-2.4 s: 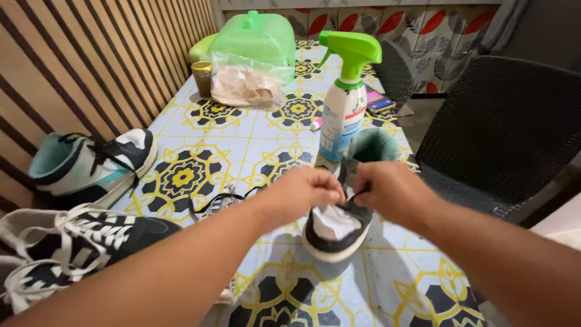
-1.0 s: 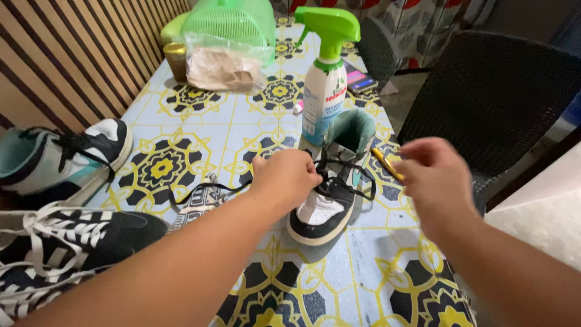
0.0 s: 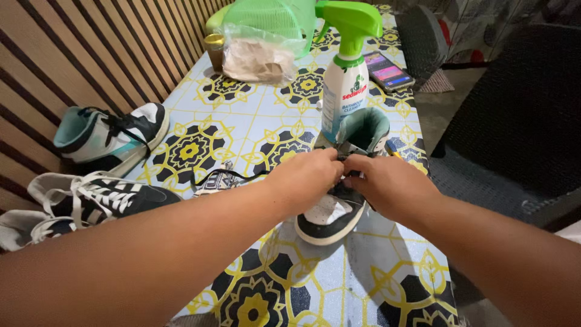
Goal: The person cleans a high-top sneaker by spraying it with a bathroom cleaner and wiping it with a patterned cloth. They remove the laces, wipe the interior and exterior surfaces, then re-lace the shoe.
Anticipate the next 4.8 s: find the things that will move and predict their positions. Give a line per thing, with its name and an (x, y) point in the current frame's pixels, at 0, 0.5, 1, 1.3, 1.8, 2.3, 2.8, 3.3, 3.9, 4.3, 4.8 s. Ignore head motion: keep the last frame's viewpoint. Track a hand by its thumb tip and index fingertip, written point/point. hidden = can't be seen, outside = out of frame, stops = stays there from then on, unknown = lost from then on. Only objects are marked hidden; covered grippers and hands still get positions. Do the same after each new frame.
black, white and teal high-top sneaker: (341, 186) (344, 187) (346, 187) (347, 180) (335, 178) (335, 180) (338, 180) (332, 181) (333, 182) (338, 183) (342, 172)
black shoelace: (343, 177) (344, 176) (350, 174) (344, 181) (288, 178) (325, 170) (314, 171) (297, 187) (307, 175) (324, 161) (325, 167)
left hand: (331, 180)/(334, 179) (326, 184)/(335, 183) (337, 183)/(341, 174) (341, 192)/(332, 189) (237, 147)/(228, 177) (311, 183)/(307, 173) (314, 116)/(325, 121) (263, 171)/(263, 167) (290, 149)/(298, 144) (327, 197)/(322, 188) (314, 173)/(307, 169)
right hand: (345, 184)/(346, 176) (346, 184)/(346, 176) (349, 179)/(357, 175) (352, 180)/(360, 175) (341, 181)/(353, 176) (339, 182)/(350, 179) (344, 183)/(355, 179) (341, 183)/(346, 181) (333, 186)/(343, 182) (342, 157)/(345, 164) (352, 177)/(360, 170)

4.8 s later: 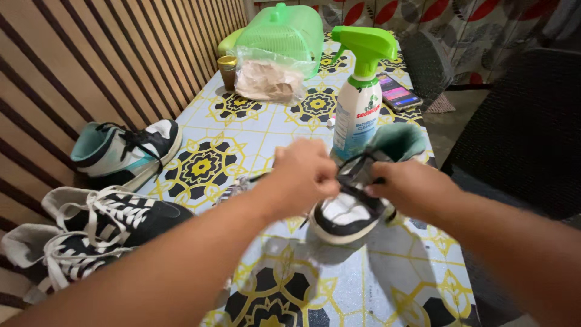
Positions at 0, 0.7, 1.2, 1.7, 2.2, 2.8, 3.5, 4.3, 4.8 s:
black, white and teal high-top sneaker: (359, 189) (351, 200) (363, 185) (362, 187) (365, 188) (363, 174) (370, 185) (363, 193) (358, 196)
black shoelace: (343, 183) (314, 202) (304, 164) (306, 188) (349, 180) (182, 101) (353, 174) (350, 185) (334, 211)
left hand: (332, 189)/(324, 186) (314, 190)/(293, 181) (250, 112)/(238, 124) (281, 156)/(274, 164) (353, 180)/(346, 192) (137, 73)/(143, 99) (358, 215)/(346, 197) (364, 212)/(362, 218) (351, 195)/(352, 204)
right hand: (369, 194)/(376, 187) (347, 196)/(365, 194) (370, 212)/(387, 187) (367, 203)/(379, 182) (368, 203)/(385, 183) (368, 202)/(384, 181) (367, 201)/(379, 182) (368, 201)/(369, 195) (355, 202)/(364, 192)

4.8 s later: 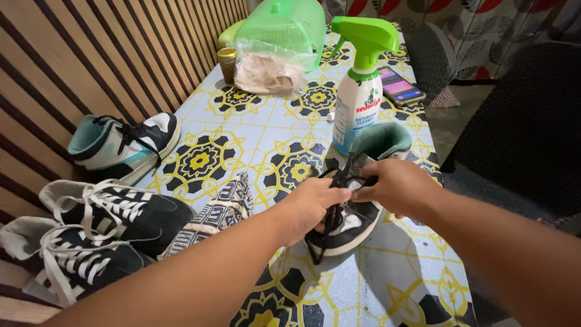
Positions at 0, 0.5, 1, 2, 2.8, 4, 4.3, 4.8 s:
black, white and teal high-top sneaker: (354, 193) (355, 196) (357, 184) (349, 190) (365, 182) (326, 196) (297, 177) (285, 148)
black shoelace: (330, 207) (329, 214) (343, 195) (319, 145) hidden (259, 163) stops
black and beige patterned cloth: (212, 220) (212, 220) (212, 220) (212, 220) (272, 240) (409, 234) (425, 223) (425, 223)
left hand: (348, 191)/(349, 200) (350, 200)/(354, 209) (356, 238)/(349, 235) (324, 123)/(323, 139) (276, 189)/(270, 197) (324, 191)/(325, 186) (296, 158)/(298, 174) (284, 135)/(286, 145)
right hand: (352, 198)/(361, 188) (354, 202)/(363, 199) (356, 196)/(359, 194) (355, 199)/(359, 190) (286, 209)/(298, 178) (379, 204)/(388, 204) (368, 125)/(384, 113) (347, 89)/(350, 74)

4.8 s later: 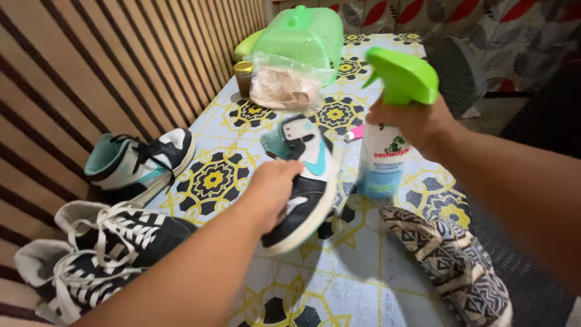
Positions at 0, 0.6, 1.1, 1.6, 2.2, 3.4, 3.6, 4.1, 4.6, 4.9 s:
black, white and teal high-top sneaker: (302, 182) (292, 183) (290, 167) (321, 205) (328, 222) (329, 227) (329, 227) (338, 230) (335, 225) (330, 222)
black and beige patterned cloth: (451, 263) (451, 263) (451, 263) (451, 263) (442, 276) (391, 263) (409, 293) (386, 269) (388, 282) (384, 285)
spray bottle with green trigger: (389, 132) (412, 175) (401, 174) (399, 134) stops
left hand: (302, 165)/(303, 175) (293, 163)/(294, 171) (289, 146)/(292, 155) (323, 186)/(326, 193) (328, 204)/(322, 219) (327, 211)/(332, 221) (327, 212)/(332, 222) (331, 214)/(337, 224) (332, 211)/(338, 220) (329, 209)/(336, 220)
right hand: (370, 120)/(374, 103) (369, 174)/(363, 166) (371, 179)/(352, 161) (382, 123)/(391, 112) (416, 241)/(403, 222) (359, 213)/(359, 198) (370, 221)/(369, 221) (364, 211)/(376, 195) (367, 240)/(355, 224) (372, 231)/(363, 217)

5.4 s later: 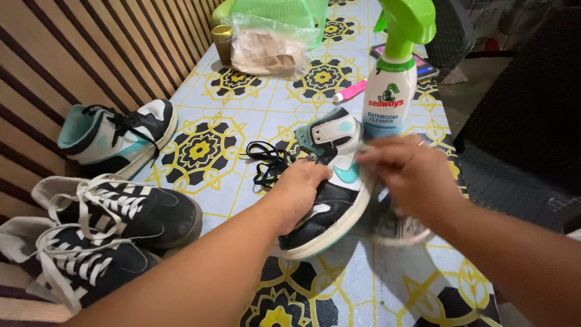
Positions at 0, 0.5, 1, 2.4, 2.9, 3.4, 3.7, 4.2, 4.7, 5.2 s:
black, white and teal high-top sneaker: (330, 182) (328, 183) (334, 191) (340, 173) (311, 156) (293, 134) (275, 119) (288, 123) (299, 126) (320, 157)
black and beige patterned cloth: (396, 213) (415, 217) (424, 234) (389, 227) (452, 223) (441, 214) stops
spray bottle with green trigger: (390, 85) (390, 85) (390, 85) (390, 85) (390, 85) (378, 81) (395, 117) (397, 126) (397, 104) (421, 85)
left hand: (326, 169)/(328, 173) (327, 160)/(317, 166) (324, 159)/(327, 151) (346, 162)/(366, 155) (297, 140)/(318, 132) (280, 123)/(294, 118) (275, 117)/(273, 112) (289, 125)/(286, 123) (292, 126)/(300, 116) (323, 149)/(324, 150)
right hand: (370, 179)/(355, 167) (380, 167)/(372, 155) (378, 188)/(372, 169) (367, 169)/(359, 154) (407, 162)/(412, 155) (364, 68)/(364, 30) (349, 109)/(343, 92) (343, 128)/(325, 87) (367, 100)/(360, 72) (410, 123)/(439, 121)

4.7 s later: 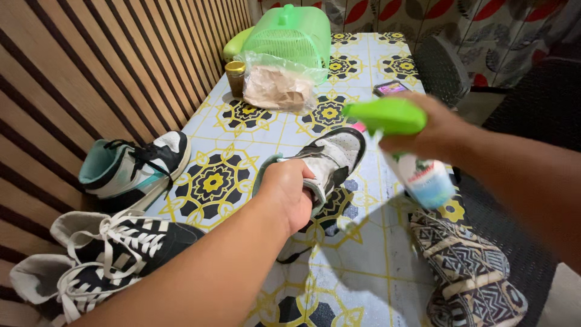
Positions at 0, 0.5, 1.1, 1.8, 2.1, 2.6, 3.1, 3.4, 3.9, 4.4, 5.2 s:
black, white and teal high-top sneaker: (318, 169) (336, 197) (328, 201) (323, 199) (324, 202) (326, 207) (331, 210) (339, 205) (331, 204) (337, 202) (332, 199)
black and beige patterned cloth: (465, 271) (465, 271) (381, 265) (363, 266) (360, 280) (369, 273) (389, 273) (402, 250) (378, 270) (378, 268) (370, 268)
spray bottle with green trigger: (410, 154) (432, 138) stops
left hand: (312, 170)/(318, 159) (340, 190)/(340, 190) (337, 201)/(337, 197) (333, 205)/(332, 201) (334, 211)/(334, 205) (336, 219)/(335, 214) (338, 216)/(343, 208) (337, 196)/(349, 194) (330, 196)/(343, 194) (330, 190)/(346, 186) (328, 196)/(336, 195)
right hand: (382, 149)/(375, 123) (421, 170)/(446, 167) (373, 202)/(382, 191) (345, 204)/(346, 198) (340, 210)/(341, 203) (342, 204)/(345, 193) (353, 211)/(357, 200) (407, 190)/(414, 192) (363, 208)/(366, 194) (371, 206)/(373, 196) (358, 196)/(364, 197)

